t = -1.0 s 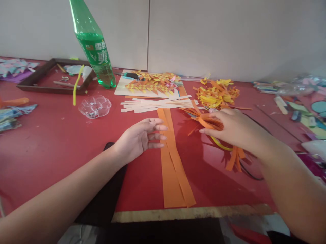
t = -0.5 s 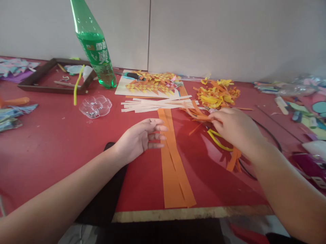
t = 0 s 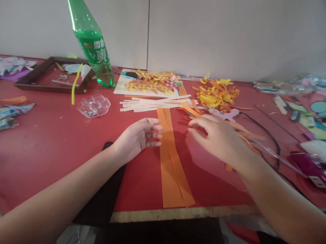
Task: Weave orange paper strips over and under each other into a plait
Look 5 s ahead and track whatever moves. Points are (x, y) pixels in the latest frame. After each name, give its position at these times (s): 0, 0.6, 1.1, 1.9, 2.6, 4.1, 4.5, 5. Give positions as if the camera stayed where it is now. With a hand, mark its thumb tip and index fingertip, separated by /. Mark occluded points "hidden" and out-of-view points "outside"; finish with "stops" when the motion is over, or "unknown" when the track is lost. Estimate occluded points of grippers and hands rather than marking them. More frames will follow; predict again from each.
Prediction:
long orange paper strip: (175, 157) (178, 160) (179, 164) (187, 138) (188, 134) (204, 140) (209, 144) (200, 141)
left hand: (154, 123)/(158, 122) (159, 130)/(157, 130) (162, 135)/(157, 122) (174, 142)/(166, 140) (154, 118)/(149, 123) (168, 144)/(166, 144) (165, 142)/(167, 142) (166, 141)/(168, 136)
right hand: (191, 128)/(188, 126) (169, 143)/(164, 136) (172, 144)/(165, 141) (192, 133)/(185, 125) (201, 128)/(201, 118) (175, 144)/(168, 143) (173, 144)/(170, 143) (177, 141)/(171, 141)

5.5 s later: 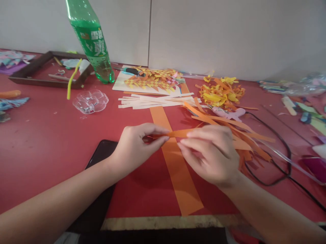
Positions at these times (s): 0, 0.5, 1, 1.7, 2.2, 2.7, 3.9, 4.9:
long orange paper strip: (196, 134) (203, 141) (204, 142) (204, 138) stops
left hand: (167, 138)/(169, 135) (172, 143)/(173, 140) (174, 144)/(174, 137) (176, 144)/(174, 138) (176, 144)/(172, 137) (177, 143)/(174, 137) (176, 142)/(175, 141) (171, 145)/(167, 149)
right hand: (182, 146)/(179, 146) (174, 144)/(175, 140) (178, 144)/(178, 141) (179, 141)/(178, 145) (179, 140)/(179, 144) (180, 140)/(180, 141) (181, 138)/(181, 143) (177, 139)/(179, 146)

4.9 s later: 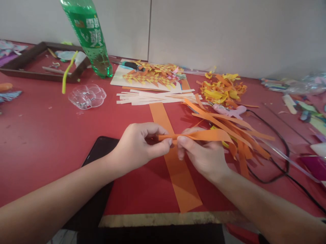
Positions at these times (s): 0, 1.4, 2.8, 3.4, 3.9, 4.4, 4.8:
long orange paper strip: (205, 136) (204, 134) (203, 129) (204, 131) (207, 124) (205, 127) (204, 127)
left hand: (170, 142)/(166, 146) (173, 139)/(173, 139) (173, 137)/(169, 139) (175, 140)/(169, 142) (172, 139)/(167, 141) (174, 143)/(172, 146) (173, 143)/(169, 145)
right hand: (177, 136)/(179, 143) (176, 140)/(180, 147) (182, 134)/(183, 139) (182, 137)/(180, 139) (185, 132)/(187, 137) (177, 139)/(179, 141) (182, 137)/(183, 139)

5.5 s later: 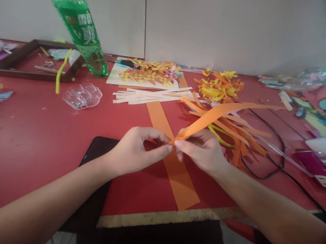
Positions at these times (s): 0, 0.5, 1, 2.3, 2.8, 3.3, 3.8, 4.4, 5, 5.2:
long orange paper strip: (197, 126) (192, 126) (186, 128) (181, 133) (179, 136) (174, 137) (172, 142) (171, 145) (170, 148) (167, 152)
left hand: (172, 148)/(170, 152) (172, 147)/(165, 155) (172, 152)/(163, 159) (175, 151)/(170, 159) (174, 151)/(164, 160) (175, 148)/(167, 158) (172, 148)/(165, 159) (173, 148)/(169, 161) stops

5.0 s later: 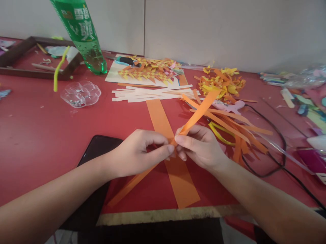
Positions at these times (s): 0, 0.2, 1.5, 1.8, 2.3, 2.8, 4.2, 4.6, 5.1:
long orange paper strip: (170, 146) (167, 151) (157, 165) (155, 167) (153, 169) (147, 174) (142, 183) (139, 184) (137, 184)

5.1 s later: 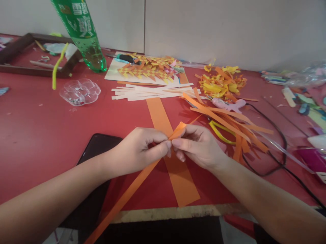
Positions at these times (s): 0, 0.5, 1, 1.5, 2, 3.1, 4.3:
long orange paper strip: (137, 183) (136, 182) (137, 183) (159, 182) (207, 177) (196, 183) (187, 171)
left hand: (169, 144)/(164, 158) (170, 145)/(165, 160) (171, 145)/(166, 160) (177, 145)/(166, 155) (174, 131)/(171, 131) (174, 146)/(168, 147) (159, 118)/(154, 122)
right hand: (172, 142)/(177, 143) (179, 132)/(187, 135) (184, 126)/(191, 131) (175, 131)/(177, 135) (189, 126)/(193, 129) (172, 140)/(175, 143) (174, 141)/(177, 142)

